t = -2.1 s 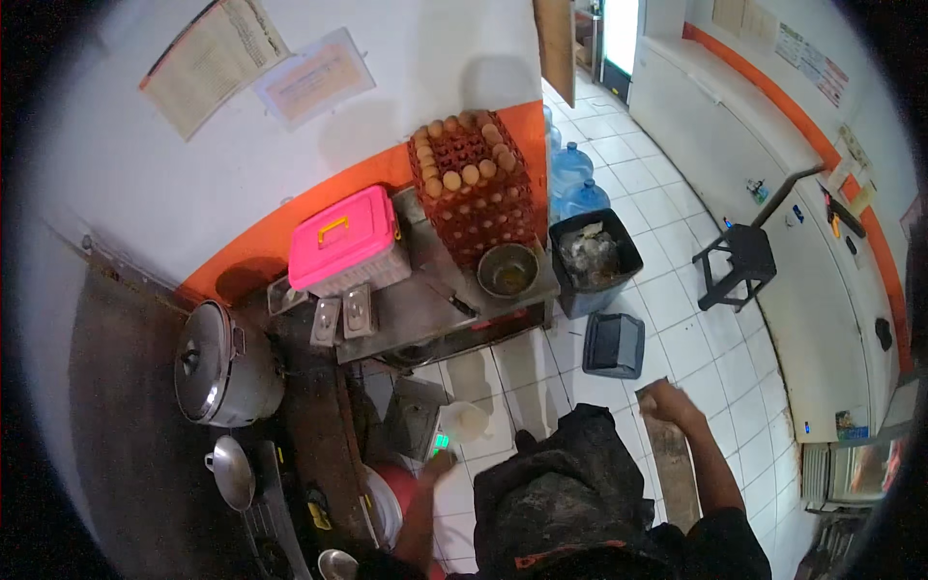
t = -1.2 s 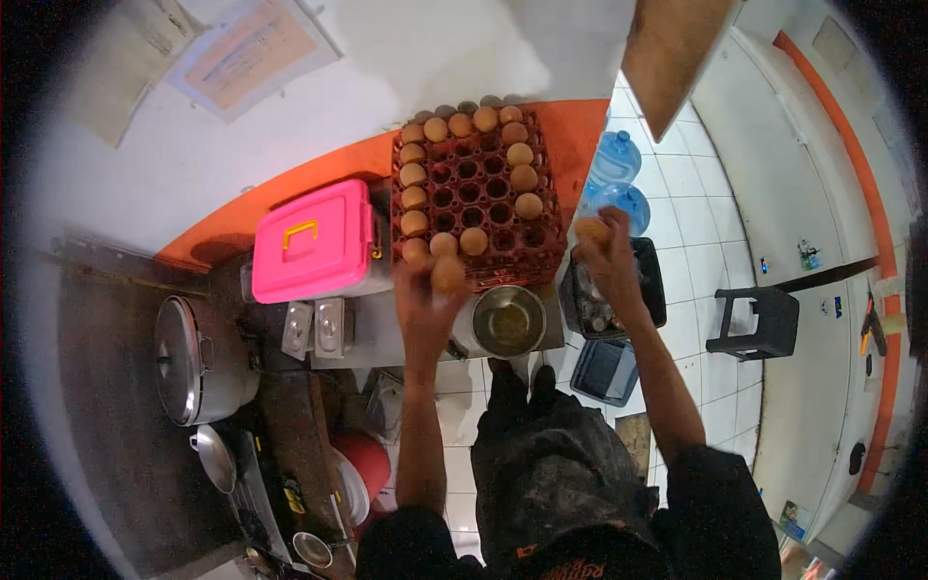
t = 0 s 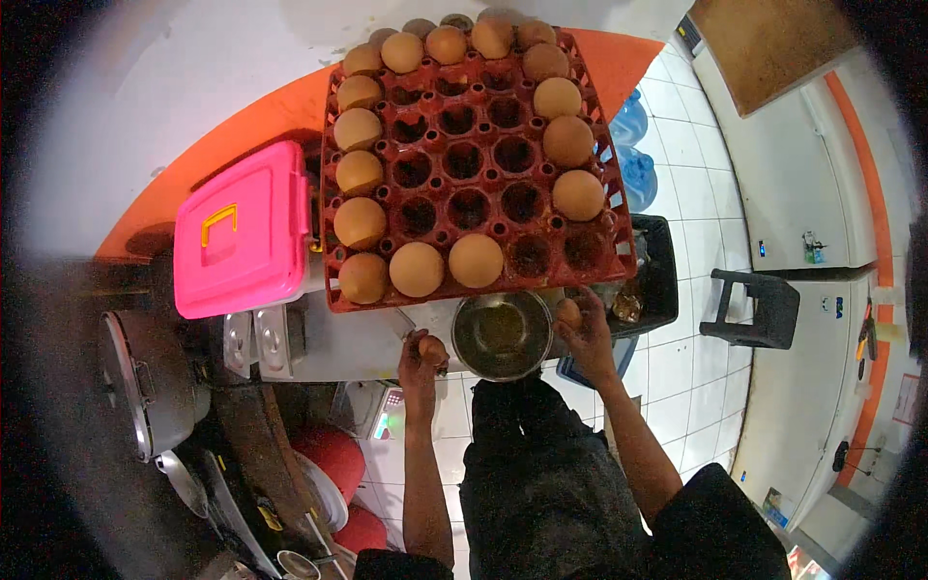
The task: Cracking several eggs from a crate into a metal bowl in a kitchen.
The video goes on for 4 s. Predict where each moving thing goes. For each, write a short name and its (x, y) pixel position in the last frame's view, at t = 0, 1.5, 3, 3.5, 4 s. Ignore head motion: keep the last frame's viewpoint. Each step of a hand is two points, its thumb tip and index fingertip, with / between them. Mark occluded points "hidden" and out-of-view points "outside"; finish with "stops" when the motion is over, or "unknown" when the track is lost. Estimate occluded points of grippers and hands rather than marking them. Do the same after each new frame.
brown egg: (431, 349) (485, 361) hidden (484, 417) hidden
brown egg: (568, 312) (505, 351) (637, 294) hidden hidden
left hand: (428, 346)/(430, 330) (506, 357)/(495, 342) (603, 348)/(587, 334) (498, 402)/(492, 398) (500, 408)/(490, 404)
right hand: (562, 317)/(581, 284) (509, 361)/(505, 335) (638, 313)/(648, 301) (508, 313)/(509, 308) (500, 322)/(504, 311)

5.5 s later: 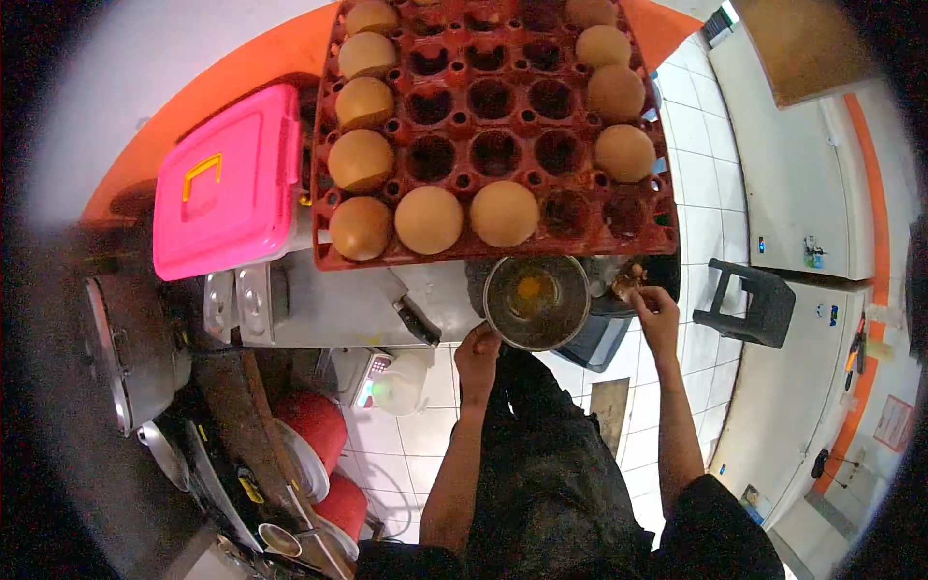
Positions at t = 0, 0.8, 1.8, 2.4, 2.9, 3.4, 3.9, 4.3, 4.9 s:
left hand: (494, 331)/(490, 319) (507, 337)/(503, 333) (512, 338)/(507, 334) (511, 339)/(505, 332) (509, 333)/(506, 330) (509, 331)/(508, 330) (510, 335)/(509, 332) stops
right hand: (634, 297)/(638, 289) (535, 310)/(529, 300) (548, 315)/(549, 312) (552, 318)/(556, 314) (566, 345)/(567, 336) (607, 307)/(601, 299) (532, 324)/(529, 312) (538, 340)/(525, 329) (536, 352)/(533, 327)

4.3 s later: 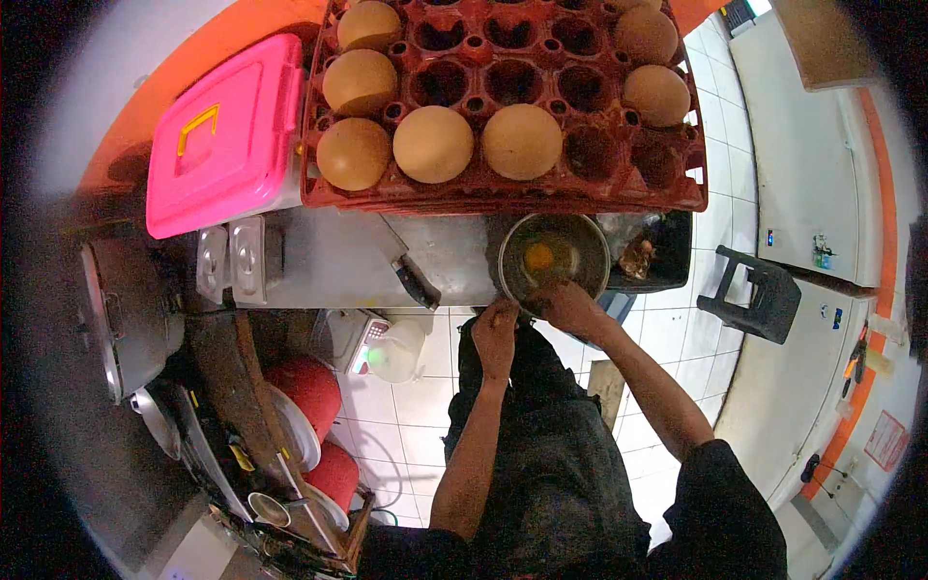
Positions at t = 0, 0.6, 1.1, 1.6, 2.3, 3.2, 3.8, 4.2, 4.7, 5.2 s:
brown egg: hidden hidden hidden (503, 336) (546, 290) (533, 281) (523, 286) (529, 284) (532, 286) (551, 282)
brown egg: (655, 96) (655, 96) (655, 96) (640, 103) (590, 277) (560, 273) (559, 277) (557, 280) (553, 283) (557, 271)
left hand: (514, 302)/(514, 299) (519, 303)/(516, 304) (514, 313)/(514, 312) (495, 307)/(500, 302) (540, 271)/(540, 268) (535, 268)/(534, 255) (552, 280)/(544, 271) (562, 284)/(544, 268) (557, 289)/(550, 267) (544, 279)/(546, 254)
right hand: (541, 308)/(528, 297) (539, 321)/(536, 295) (643, 291)/(649, 274) (668, 125)/(639, 67) (590, 272)/(601, 252) (553, 272)/(564, 246) (571, 266)/(563, 258) (563, 279)/(564, 261) (560, 290)/(561, 271) (565, 285)/(558, 260)

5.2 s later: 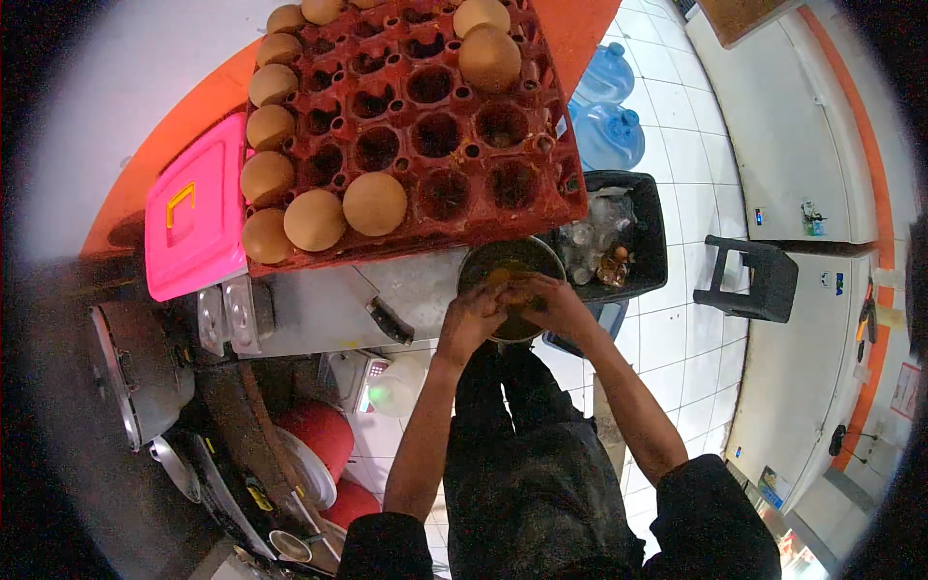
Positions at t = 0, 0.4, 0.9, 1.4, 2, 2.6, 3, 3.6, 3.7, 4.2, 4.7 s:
brown egg: (507, 306) (519, 300) (493, 325) (492, 322) (501, 316) (483, 316) (485, 316) (474, 317) (476, 318) (484, 319) (492, 321)
brown egg: (516, 294) (564, 275) hidden hidden hidden hidden hidden hidden hidden hidden hidden
brown egg: (374, 203) (374, 203) (375, 205) (632, 291) (531, 304) (512, 307) (512, 311) (551, 292) (575, 294) hidden hidden
brown egg: (315, 220) (315, 220) (315, 220) (315, 220) (315, 220) (315, 220) (315, 220) (315, 220) (315, 220) (315, 220) (603, 286)
left hand: (505, 304)/(503, 280) (548, 301)/(531, 267) (489, 316)/(493, 303) (487, 317)/(494, 303) (518, 308)/(508, 290) (512, 312)/(504, 296) (513, 311)/(505, 307) (503, 312)/(490, 306) (529, 306)/(517, 294) (523, 301)/(516, 294) (477, 306)/(493, 296)
right hand: (525, 307)/(515, 284) (571, 278)/(565, 254) (421, 222)/(391, 168) (631, 294)/(636, 255) (534, 290)/(533, 280) (516, 315)/(514, 289) (517, 314)/(519, 301) (551, 285)/(556, 284) (577, 278)/(579, 276) (419, 254)/(391, 168) (593, 307)/(616, 245)

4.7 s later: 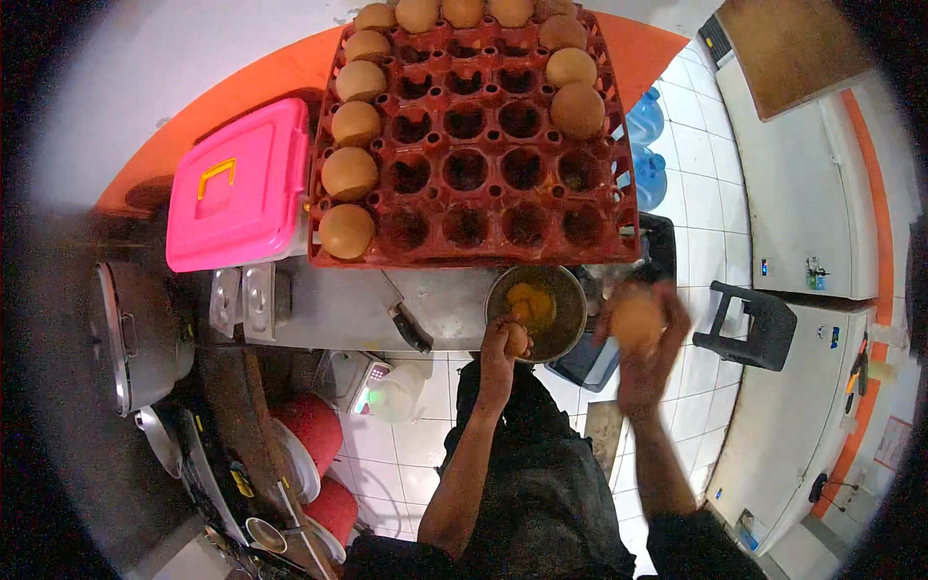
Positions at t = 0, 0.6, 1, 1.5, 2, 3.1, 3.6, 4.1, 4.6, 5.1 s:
brown egg: (637, 319) (568, 321) (532, 325) (534, 324) (552, 312) hidden hidden hidden hidden hidden
brown egg: (577, 110) (577, 110) (577, 110) (577, 110) (577, 110) (699, 190) (579, 319) (533, 333) (532, 333) (536, 316)
left hand: (502, 323)/(518, 316) (528, 321)/(524, 303) (530, 334)/(521, 313) (533, 333)/(524, 308) (545, 330)/(539, 298) (503, 334)/(500, 319) (525, 327)/(518, 308) (529, 335)/(520, 317) (536, 342)/(523, 320) (524, 335)/(527, 304)
right hand: (628, 337)/(650, 284) (577, 314)/(580, 302) (540, 329)/(538, 311) (540, 337)/(540, 308) (563, 332)/(561, 302) (678, 183)/(694, 161) (581, 318)/(584, 298) (540, 334)/(539, 315) (537, 342)/(538, 319) (549, 331)/(545, 301)

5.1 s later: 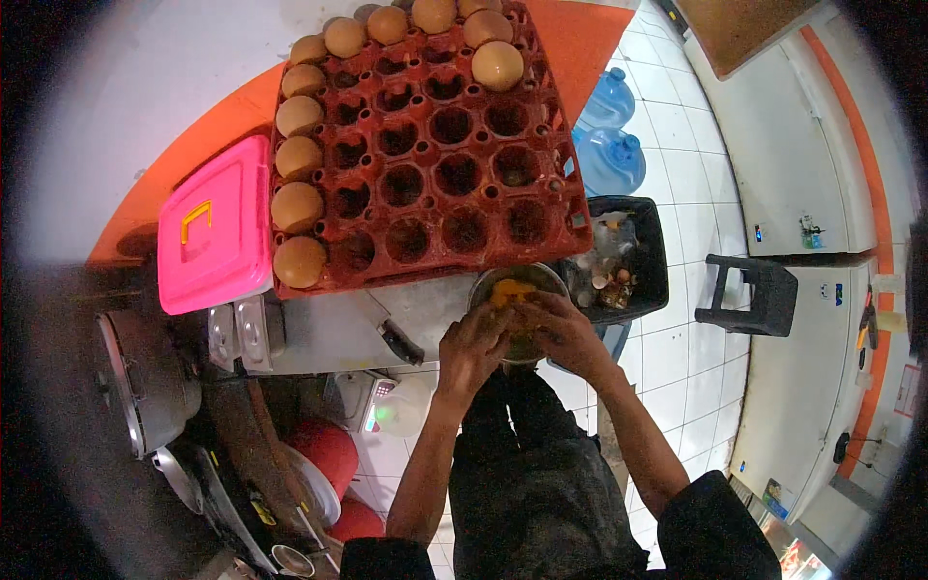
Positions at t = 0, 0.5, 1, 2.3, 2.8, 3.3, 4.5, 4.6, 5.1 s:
brown egg: hidden hidden hidden (505, 331) (492, 341) (495, 338) (491, 344) (497, 343) (489, 343)
brown egg: (518, 318) (625, 263) hidden hidden hidden hidden hidden hidden hidden
brown egg: (300, 261) (300, 261) hidden (548, 314) (523, 325) (520, 328) hidden hidden hidden
brown egg: (297, 207) (297, 207) (297, 207) (297, 207) (297, 207) (297, 207) (297, 207) (294, 210) (578, 187)
left hand: (508, 337)/(506, 306) (472, 344)/(463, 324) (517, 338)/(513, 320) (513, 336)/(498, 316) (518, 333)/(511, 319) (521, 335)/(512, 311) (486, 336)/(489, 320) (492, 332)/(494, 317) (484, 330)/(494, 327)
right hand: (532, 331)/(524, 301) (673, 234)/(685, 207) (289, 269)/(275, 244) (534, 317)/(540, 294) (527, 317)/(524, 306) (528, 333)/(527, 316) (469, 156)/(451, 95) (322, 215)/(298, 181) (568, 206)/(581, 135)

